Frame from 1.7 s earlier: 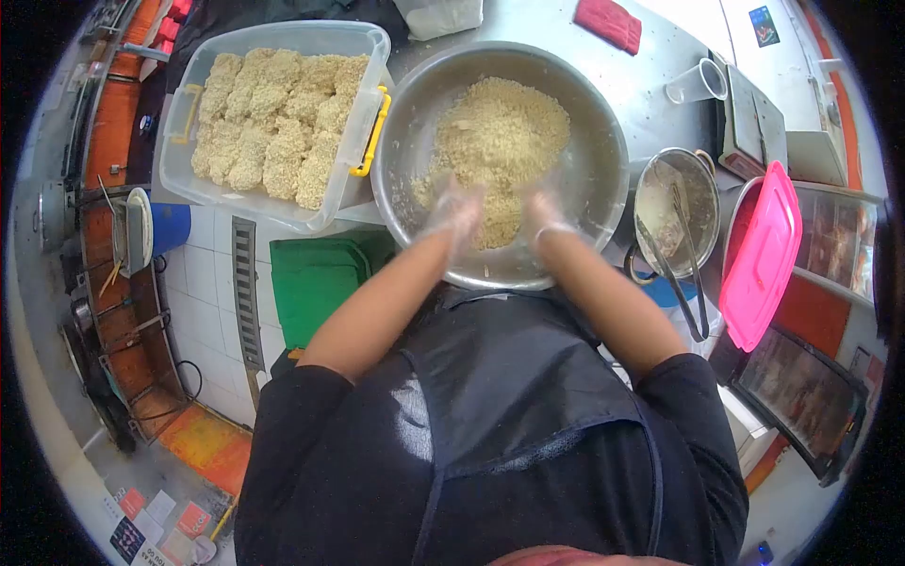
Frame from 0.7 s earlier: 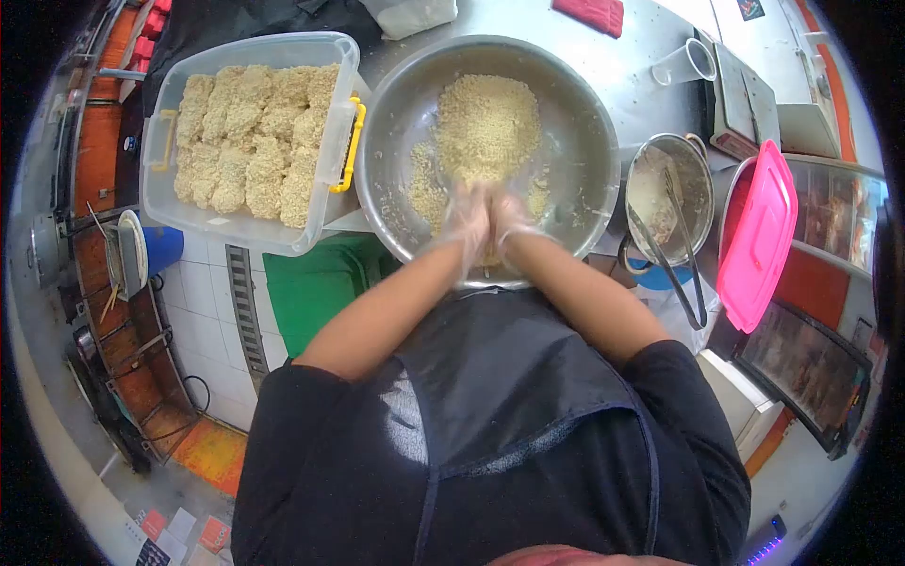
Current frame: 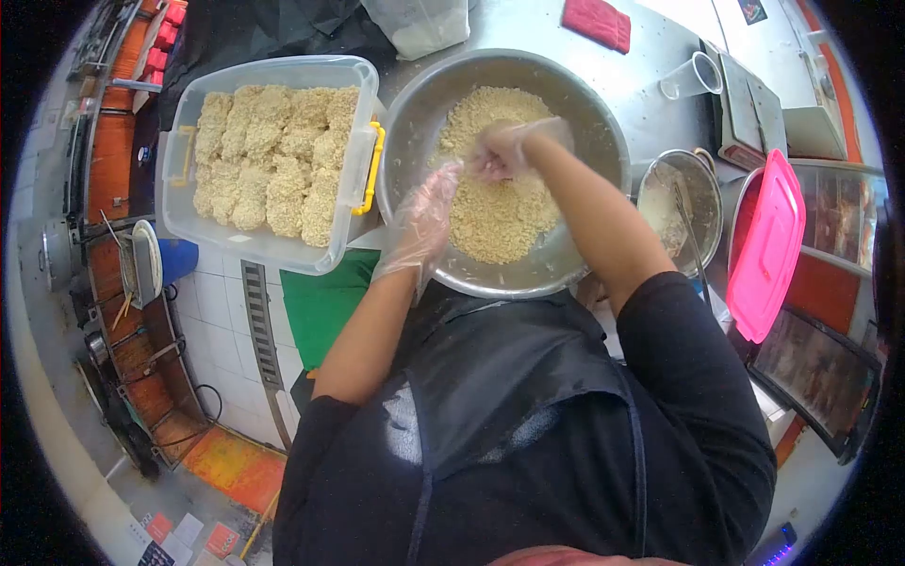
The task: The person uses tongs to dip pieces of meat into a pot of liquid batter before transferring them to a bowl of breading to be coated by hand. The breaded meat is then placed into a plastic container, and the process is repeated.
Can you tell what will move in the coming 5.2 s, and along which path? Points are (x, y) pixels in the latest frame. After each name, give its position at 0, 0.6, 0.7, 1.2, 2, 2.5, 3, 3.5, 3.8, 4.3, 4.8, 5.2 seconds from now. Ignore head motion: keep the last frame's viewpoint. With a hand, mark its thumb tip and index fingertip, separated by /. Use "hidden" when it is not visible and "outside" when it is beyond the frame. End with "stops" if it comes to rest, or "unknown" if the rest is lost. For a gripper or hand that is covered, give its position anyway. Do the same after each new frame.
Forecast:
piece of coated meat: hidden hidden hidden (493, 164) hidden hidden (497, 171) (513, 144) (592, 133) (356, 41) (290, 126) (285, 129)
left hand: (454, 173)/(456, 165) (451, 182)/(454, 177) (449, 183)/(453, 178) (445, 161)/(428, 153) (467, 183)/(466, 180) (476, 250)/(467, 238) (211, 192)/(209, 183) (208, 186)/(205, 183) stops
right hand: (479, 147)/(473, 156) (506, 186)/(500, 166) (506, 222)/(499, 199) (534, 171)/(528, 138) (470, 162)/(462, 154) (494, 140)/(484, 144) (481, 170)/(498, 155) (513, 144)/(529, 136) (601, 129)/(614, 121) (351, 14)/outside (294, 104)/(303, 90) (301, 131)/(294, 96)

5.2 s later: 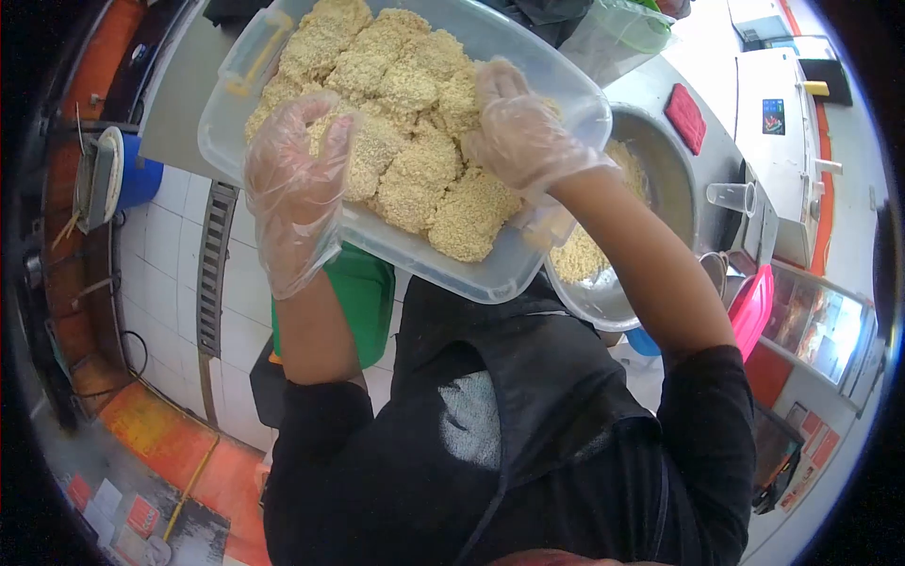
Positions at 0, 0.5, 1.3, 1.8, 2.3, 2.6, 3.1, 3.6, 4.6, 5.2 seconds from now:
metal tongs with black handles: (702, 334) (702, 334) (734, 337) (729, 334) (742, 330) (749, 338) (733, 349) (744, 341) (731, 355) (724, 331)
piece of coated meat: (464, 99) (567, 133) stops
piece of coated meat: hidden hidden hidden hidden hidden (715, 291) (696, 304) (725, 297) (721, 307) (649, 246)
left hand: (346, 119)/(323, 106) (378, 133)/(343, 115) (584, 177)/(571, 145) (626, 259)/(611, 224) (623, 253)/(602, 223) (620, 248)/(596, 218) (663, 318)/(650, 289) (662, 310)/(658, 287) (611, 193)/(618, 162) (615, 179)/(590, 161)
right hand: (488, 115)/(492, 68) (653, 156)/(640, 133) (716, 349)/(721, 343) (711, 337)/(712, 334) (720, 351)/(724, 339) (727, 360)/(733, 346) (712, 374)/(719, 360) (715, 364)/(723, 351) (702, 376)/(709, 366) (686, 342)/(694, 321)

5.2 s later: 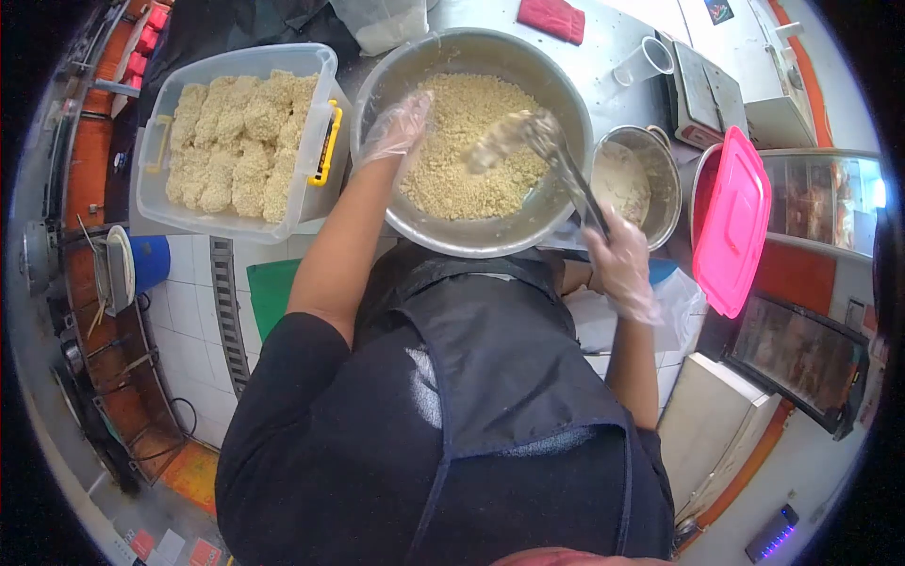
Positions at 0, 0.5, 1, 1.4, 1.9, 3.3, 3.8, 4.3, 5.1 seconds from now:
metal tongs with black handles: (573, 177) (630, 209) (630, 219) stops
piece of coated meat: (498, 143) (461, 149) (461, 149) hidden hidden (461, 150) hidden hidden hidden
left hand: (429, 100)/(418, 98) (423, 114)/(409, 112) (470, 200)/(459, 199) (425, 163)/(424, 166) (396, 143)/(391, 139) (408, 147)/(405, 142) (460, 176)/(467, 187) (445, 112)/(418, 114) (424, 197)/(427, 184)
right hand: (596, 234)/(601, 205) (627, 231)/(645, 203) (496, 163)/(506, 156) (507, 158)/(499, 163) (490, 133)/(487, 128) (490, 175)/(477, 146) (479, 197)/(477, 201) (479, 114)/(486, 112) (439, 123)/(431, 134)

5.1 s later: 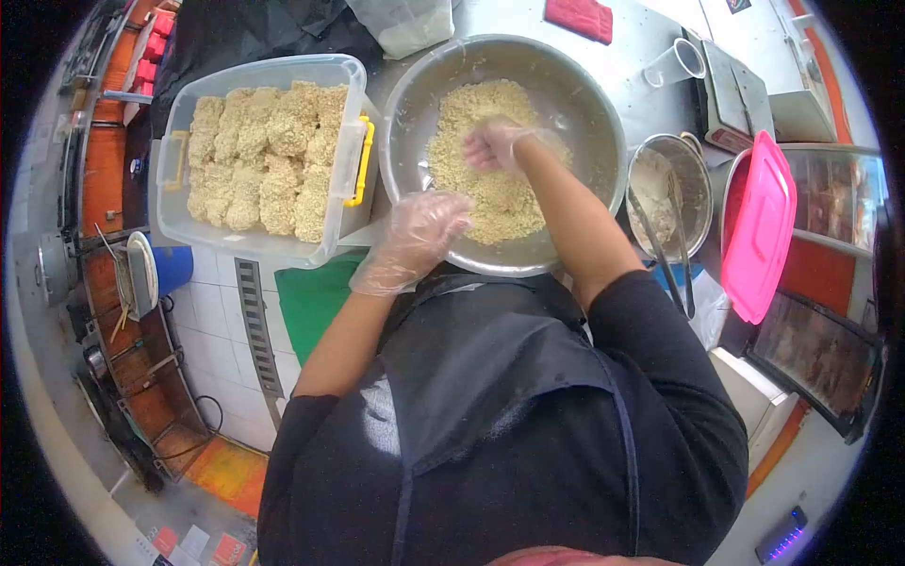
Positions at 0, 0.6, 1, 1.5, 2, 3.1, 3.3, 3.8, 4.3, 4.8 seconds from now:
piece of coated meat: hidden hidden (500, 151) (512, 194) (553, 156) (304, 139) (306, 140) (316, 148) (284, 148) hidden
left hand: (466, 217)/(467, 202) (387, 268)/(385, 242) (168, 259)/(188, 232) (175, 227)/(198, 203) (179, 224)/(198, 203) (185, 218)/(191, 205) (184, 218)/(190, 206) (184, 217)/(190, 206) (196, 208)/(198, 199) (346, 148)/(347, 95)
right hand: (473, 132)/(464, 142) (495, 209)/(483, 212) (505, 158)/(505, 151) (522, 193)/(533, 180) (583, 148)/(583, 136) (313, 78)/(312, 54) (312, 93)/(307, 74) (327, 130)/(321, 129) (306, 97)/(291, 85) (550, 180)/(542, 152)

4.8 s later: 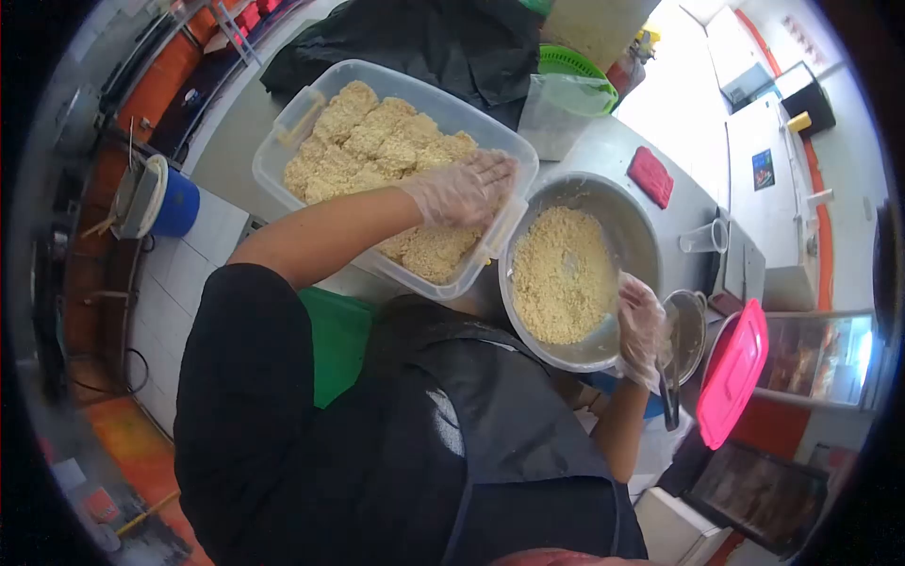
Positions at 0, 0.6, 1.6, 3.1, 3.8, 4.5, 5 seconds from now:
metal tongs with black handles: (667, 379) (665, 354) (701, 355) (718, 367) (705, 371) (664, 310) (692, 349)
piece of coated meat: hidden hidden (670, 338) (708, 336) (694, 335) (593, 265) (585, 262)
left hand: (496, 215)/(513, 174) (575, 186)/(570, 142) (585, 271)/(571, 262) (597, 334)/(617, 314) (562, 263)/(562, 240) (562, 224)/(544, 210) (570, 232)/(565, 210)
right hand: (626, 302)/(627, 281) (677, 380)/(682, 374) (707, 383)/(708, 380) (711, 414)/(716, 401) (699, 419)/(706, 404) (665, 363)/(672, 341) (685, 376)/(698, 355)

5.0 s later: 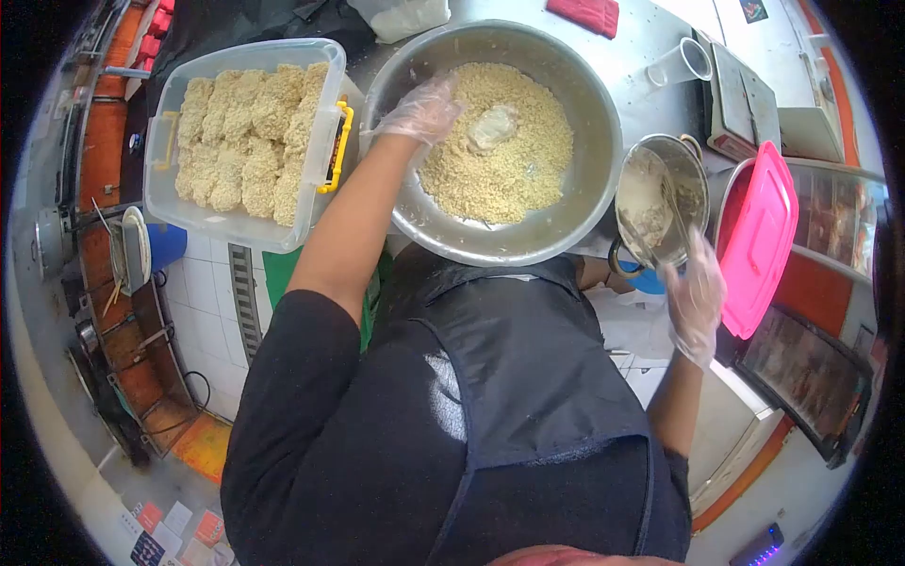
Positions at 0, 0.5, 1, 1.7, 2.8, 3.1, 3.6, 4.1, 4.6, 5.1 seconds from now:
metal tongs with black handles: (667, 226) (674, 247) stops
piece of coated meat: (492, 127) (492, 127) hidden hidden (479, 149) (489, 166) hidden hidden hidden hidden
left hand: (460, 102)/(452, 78) (469, 170)/(453, 158) (480, 173)/(468, 168) (451, 190)/(453, 186) (443, 133)/(437, 113) (457, 172)/(442, 159) (433, 169)/(436, 161) (438, 211)/(432, 205) (431, 206)/(415, 212) (435, 182)/(421, 185)
right hand: (673, 262)/(690, 229) (498, 183)/(513, 159) (501, 185)/(502, 185) (479, 121)/(469, 125) (506, 182)/(497, 166) (513, 216)/(530, 190) (499, 156)/(500, 142) (440, 187)/(441, 197) (481, 177)/(481, 177) (492, 207)/(493, 180)

